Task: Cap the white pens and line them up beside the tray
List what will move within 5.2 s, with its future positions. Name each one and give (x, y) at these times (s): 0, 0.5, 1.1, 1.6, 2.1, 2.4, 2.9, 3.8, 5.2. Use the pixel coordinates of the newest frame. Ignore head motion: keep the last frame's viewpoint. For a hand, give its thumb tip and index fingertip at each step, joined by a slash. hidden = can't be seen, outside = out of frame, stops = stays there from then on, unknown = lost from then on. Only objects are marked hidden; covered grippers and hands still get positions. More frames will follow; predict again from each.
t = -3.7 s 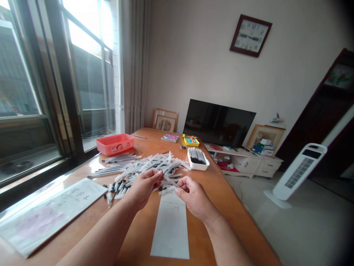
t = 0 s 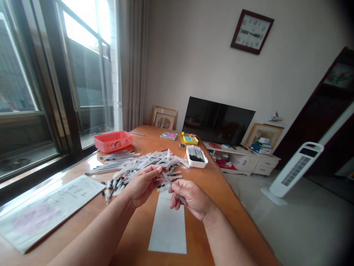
white pen: (173, 188) (173, 188) (188, 176) (191, 176) (187, 174) (186, 171) stops
left hand: (162, 169)/(163, 170) (161, 170)/(165, 171) (153, 184)/(155, 185) (154, 182)/(154, 184) (165, 174)/(165, 170) (165, 175)/(163, 173) (170, 177)/(168, 177) (171, 179)/(173, 181) (172, 178)/(171, 185)
right hand: (174, 184)/(171, 193) (174, 184)/(171, 193) (187, 172)/(186, 177) (189, 172)/(187, 176) (189, 171)/(188, 172) (188, 170)/(188, 171) (185, 171)/(185, 172) (187, 170)/(187, 172) (209, 166)/(207, 165)

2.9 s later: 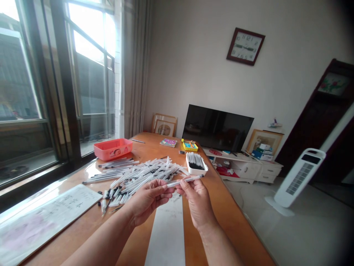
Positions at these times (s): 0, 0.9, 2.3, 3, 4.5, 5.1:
white pen: (184, 181) (183, 181) (185, 181) (177, 184) (199, 185) (199, 185)
left hand: (168, 186)/(166, 186) (170, 188)/(172, 190) (171, 187)/(170, 195) (164, 178)/(165, 189) (152, 170)/(151, 174) (153, 172)/(152, 175)
right hand: (184, 180)/(184, 180) (186, 179)/(186, 180) (209, 175)/(206, 173) (193, 190)/(191, 191) (205, 191)/(206, 196) (203, 187)/(201, 191)

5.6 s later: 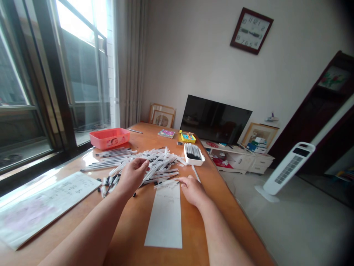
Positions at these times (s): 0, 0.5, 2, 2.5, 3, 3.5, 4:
thin ink refill: (176, 184) (180, 192) (187, 189) (169, 177) (171, 173) (182, 172) (186, 171)
left hand: (151, 162)/(149, 165) (148, 165)/(147, 165) (164, 179)/(163, 182) (165, 171)/(165, 174) (163, 169)/(163, 176) (154, 188)/(156, 188) (159, 175)/(158, 174)
right hand: (184, 184)/(177, 180) (183, 184)/(187, 188) (186, 189)/(188, 193) (175, 180)/(171, 175) (189, 168)/(183, 169) (194, 166)/(189, 170) (200, 164)/(195, 168)

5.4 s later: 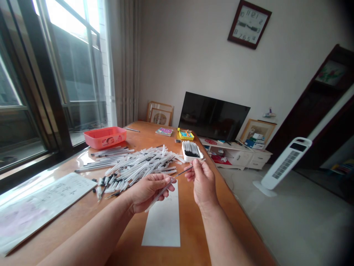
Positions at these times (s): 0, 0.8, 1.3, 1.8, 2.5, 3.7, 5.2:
white pen: (159, 194) (155, 188) (144, 182) (144, 181) (154, 189) (157, 191) (162, 189)
thin ink refill: (185, 171) (170, 172) hidden hidden hidden hidden hidden
left hand: (171, 179)/(174, 182) (165, 173)/(168, 175) (153, 165)/(155, 164) (154, 166)/(155, 165) (164, 177)/(165, 178) (167, 181)/(166, 184) (170, 184)/(167, 186)
right hand: (198, 160)/(192, 165) (182, 166)/(176, 170) (166, 188)/(157, 180) (169, 189)/(164, 189) (175, 175)/(174, 173) (171, 179)/(171, 178) (174, 174)/(175, 185)

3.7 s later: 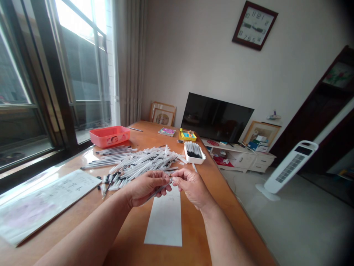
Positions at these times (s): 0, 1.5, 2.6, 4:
white pen: (160, 190) (165, 188) (168, 188) (175, 181)
left hand: (170, 180)/(169, 183) (173, 183)/(170, 185) (173, 180)/(173, 190) (175, 186)/(170, 193)
right hand: (174, 179)/(173, 178) (177, 174)/(177, 184) (178, 174)/(185, 184) (181, 170)/(184, 181)

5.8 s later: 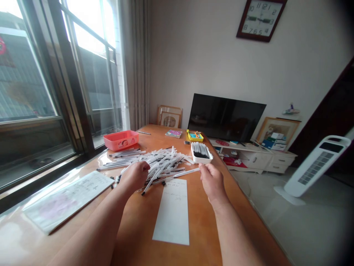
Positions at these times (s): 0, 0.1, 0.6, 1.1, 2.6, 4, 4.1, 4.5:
white pen: (186, 172) (187, 172) (188, 171) (188, 171) (174, 167) (164, 172) stops
left hand: (146, 172)/(149, 170) (144, 172)/(147, 170) (137, 177)/(139, 177) (137, 185)/(138, 182) (158, 166)/(155, 168) (160, 163)/(159, 166) stops
right hand: (201, 165)/(202, 175) (202, 165)/(203, 175) (203, 164)/(204, 175) (203, 164)/(204, 175) (193, 165)/(190, 171) (170, 180)/(167, 181) stops

